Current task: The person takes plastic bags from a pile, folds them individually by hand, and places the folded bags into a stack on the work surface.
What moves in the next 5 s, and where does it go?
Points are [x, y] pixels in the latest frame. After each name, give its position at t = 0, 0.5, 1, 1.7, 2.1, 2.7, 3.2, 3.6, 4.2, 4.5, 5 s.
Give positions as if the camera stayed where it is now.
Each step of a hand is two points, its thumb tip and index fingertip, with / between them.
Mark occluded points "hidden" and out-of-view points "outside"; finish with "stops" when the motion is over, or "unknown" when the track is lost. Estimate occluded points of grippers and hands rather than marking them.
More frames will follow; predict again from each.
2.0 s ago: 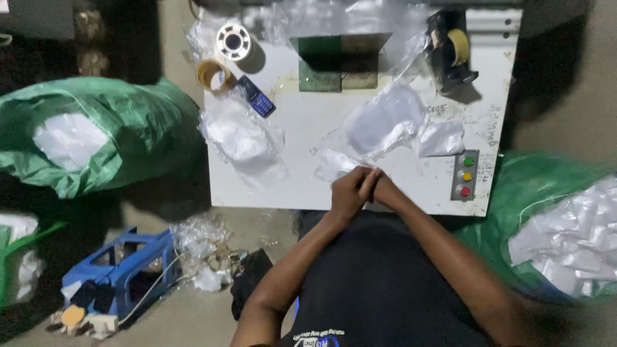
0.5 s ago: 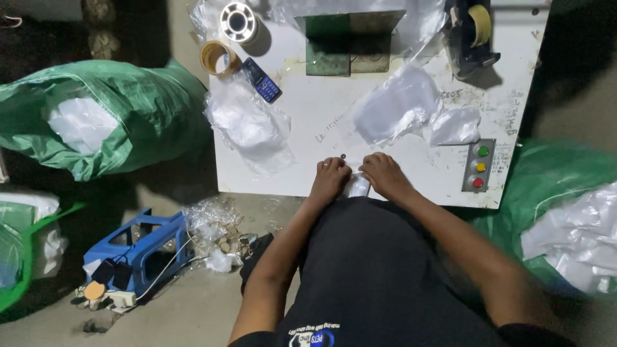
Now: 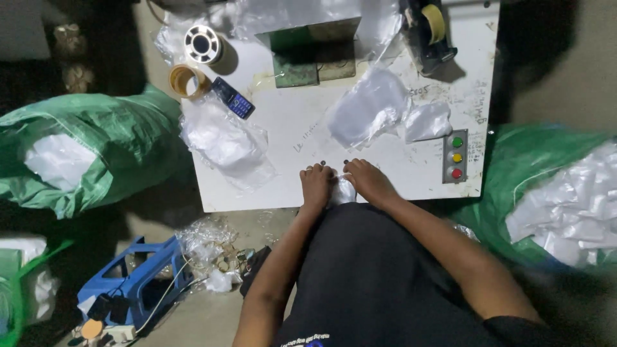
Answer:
folded plastic bag packet: [342, 189] [342, 169] [350, 163] [381, 166] [423, 132] [594, 181] hidden hidden hidden hidden hidden
folded plastic bag packet: [427, 121] [427, 121] [427, 121] [427, 121] [415, 125] [571, 182] hidden hidden hidden hidden hidden
bundle of clear plastic bags: [368, 107] [368, 107] [368, 107] [368, 107] [379, 99] [372, 116] [387, 160] [394, 188] [365, 158] [337, 162] [355, 160]
left hand: [333, 180]/[330, 176] [340, 172]/[338, 174] [351, 169]/[350, 166] [374, 150]/[364, 149] [365, 109]/[349, 83] [374, 124]/[356, 125] [389, 178]/[384, 160] [384, 187]/[374, 200] [359, 159]/[331, 146] [331, 155]/[336, 162] [258, 169]/[255, 170]
right hand: [345, 178]/[345, 174] [454, 38]/[458, 43] [457, 64]/[462, 74] [384, 155]/[386, 158] [420, 121]/[426, 103] [589, 182]/[611, 189] [428, 180]/[421, 150] [422, 171]/[409, 159] [377, 155]/[380, 145] [341, 161]/[338, 154] [336, 168]/[345, 157]

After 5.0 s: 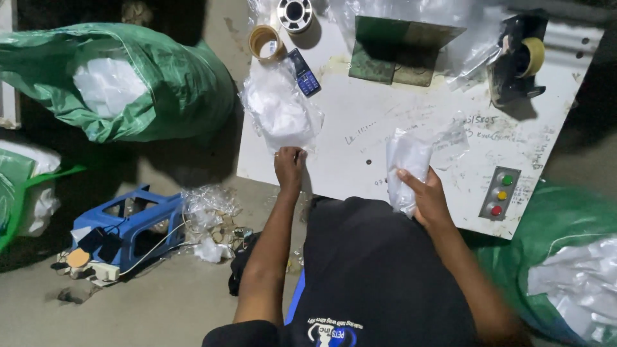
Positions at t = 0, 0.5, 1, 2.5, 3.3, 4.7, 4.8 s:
bundle of clear plastic bags: [408, 170] [411, 171] [414, 171] [427, 160] [398, 146] [394, 165] [390, 169]
single clear plastic bag: [292, 143] [312, 144] [342, 146] [401, 155] [401, 145] [396, 163] [392, 168]
left hand: [303, 151]/[300, 152] [324, 154]/[317, 155] [339, 148]/[341, 147] [393, 137]/[397, 146] [415, 144]/[413, 144] [388, 162]/[391, 149] [387, 163]/[387, 155]
right hand: [396, 171]/[405, 164] [400, 169]/[410, 164] [404, 169]/[414, 165] [424, 159]/[433, 150] [403, 167]/[398, 180] [393, 184]/[395, 164] [388, 194]/[387, 176]

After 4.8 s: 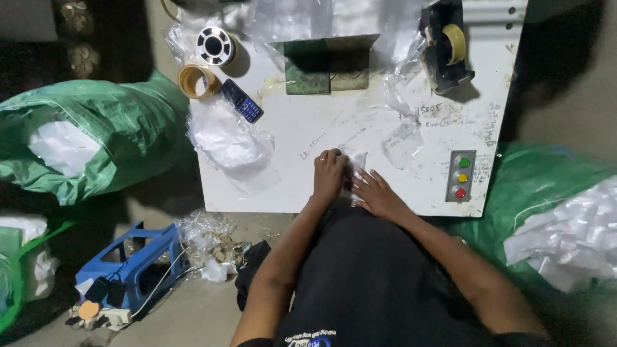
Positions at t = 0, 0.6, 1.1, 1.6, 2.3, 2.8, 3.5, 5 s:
bundle of clear plastic bags: [352, 173] [345, 188] [345, 192] [344, 156] [368, 160] [340, 136] [327, 127] [327, 127]
bundle of clear plastic bags: hidden hidden hidden hidden hidden hidden [224, 25] [370, 207]
stack of clear plastic bags: hidden hidden hidden hidden hidden hidden [417, 39] [374, 138]
single clear plastic bag: [352, 173] [345, 188] [345, 191] hidden hidden hidden hidden hidden
left hand: [347, 168]/[346, 160] [341, 183]/[339, 172] [340, 184]/[333, 180] [343, 159]/[344, 160] [368, 156]/[364, 159] [329, 113]/[323, 118] [245, 22]/[237, 37] [370, 220]/[356, 204]
right hand: [352, 201]/[347, 185] [353, 187]/[353, 178] [353, 183]/[352, 180] [451, 62]/[458, 70] [372, 150]/[373, 163] [373, 121]/[383, 107] [404, 55]/[431, 40] [390, 190]/[375, 192]

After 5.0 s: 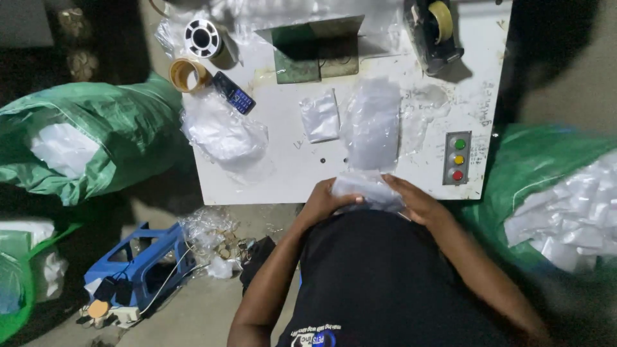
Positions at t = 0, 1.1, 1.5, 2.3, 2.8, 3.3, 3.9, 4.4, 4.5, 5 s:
bundle of clear plastic bags: [366, 191] [355, 172] [355, 174] [342, 170] [322, 166] [314, 171] [323, 175] [296, 174] [318, 171] [325, 167]
single clear plastic bag: hidden hidden [240, 153] [262, 141] [311, 163] [305, 168] [323, 175] [296, 174] hidden hidden
left hand: [366, 203]/[352, 189] [294, 208]/[290, 204] [255, 157]/[248, 159] [279, 149]/[275, 150] [305, 148]/[311, 157] [295, 150]/[305, 154] [317, 160]/[313, 169] [325, 174]/[324, 177] [314, 166]/[312, 166] [317, 178]/[317, 159]
right hand: [385, 173]/[371, 176] [338, 170]/[350, 154] [337, 171]/[353, 158] [329, 173]/[345, 165] [317, 167]/[324, 162] [300, 178]/[306, 168] [314, 185]/[318, 169] [328, 163]/[325, 162] [331, 155]/[331, 150] [327, 167]/[329, 155]

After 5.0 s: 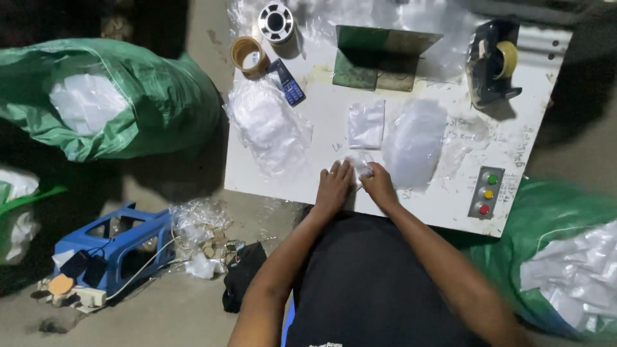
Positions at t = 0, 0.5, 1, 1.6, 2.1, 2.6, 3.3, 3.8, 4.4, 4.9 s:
bundle of clear plastic bags: [366, 125] [366, 125] [366, 125] [366, 125] [366, 125] [366, 125] [366, 125] [364, 117] [541, 188] hidden
bundle of clear plastic bags: [359, 175] [353, 190] [347, 196] [349, 199] [380, 169] [389, 178] [385, 175] [366, 120] [552, 183] hidden
left hand: [349, 185]/[352, 166] [353, 182]/[352, 178] [342, 187]/[342, 181] [351, 187]/[345, 186] [376, 172]/[376, 170] [380, 179]/[379, 179] [378, 155]/[369, 154] [358, 148]/[351, 148] [394, 227]/[391, 229] [371, 227]/[371, 230]
right hand: [362, 175]/[365, 165] [355, 197]/[363, 169] [355, 188]/[354, 180] [357, 185]/[358, 183] [517, 72]/[516, 86] [512, 109]/[513, 120] [387, 159]/[396, 171] [363, 129]/[384, 121] [539, 189]/[550, 190] [479, 162]/[496, 156]

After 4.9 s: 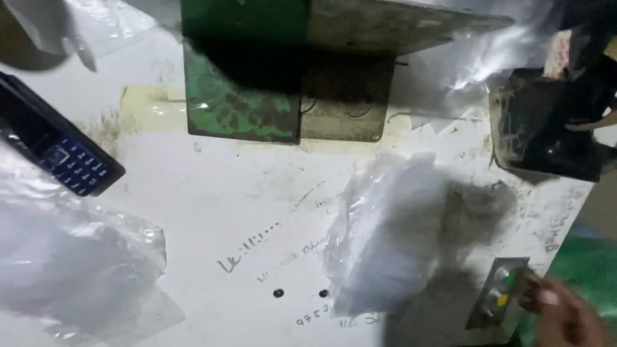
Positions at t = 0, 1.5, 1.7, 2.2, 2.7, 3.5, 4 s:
stack of clear plastic bags: [388, 236] [396, 304] [397, 304] outside outside outside outside
right hand: [517, 303]/[543, 285] [434, 319]/[442, 282] [433, 318]/[433, 281] outside outside/[419, 333] outside/[413, 345] outside

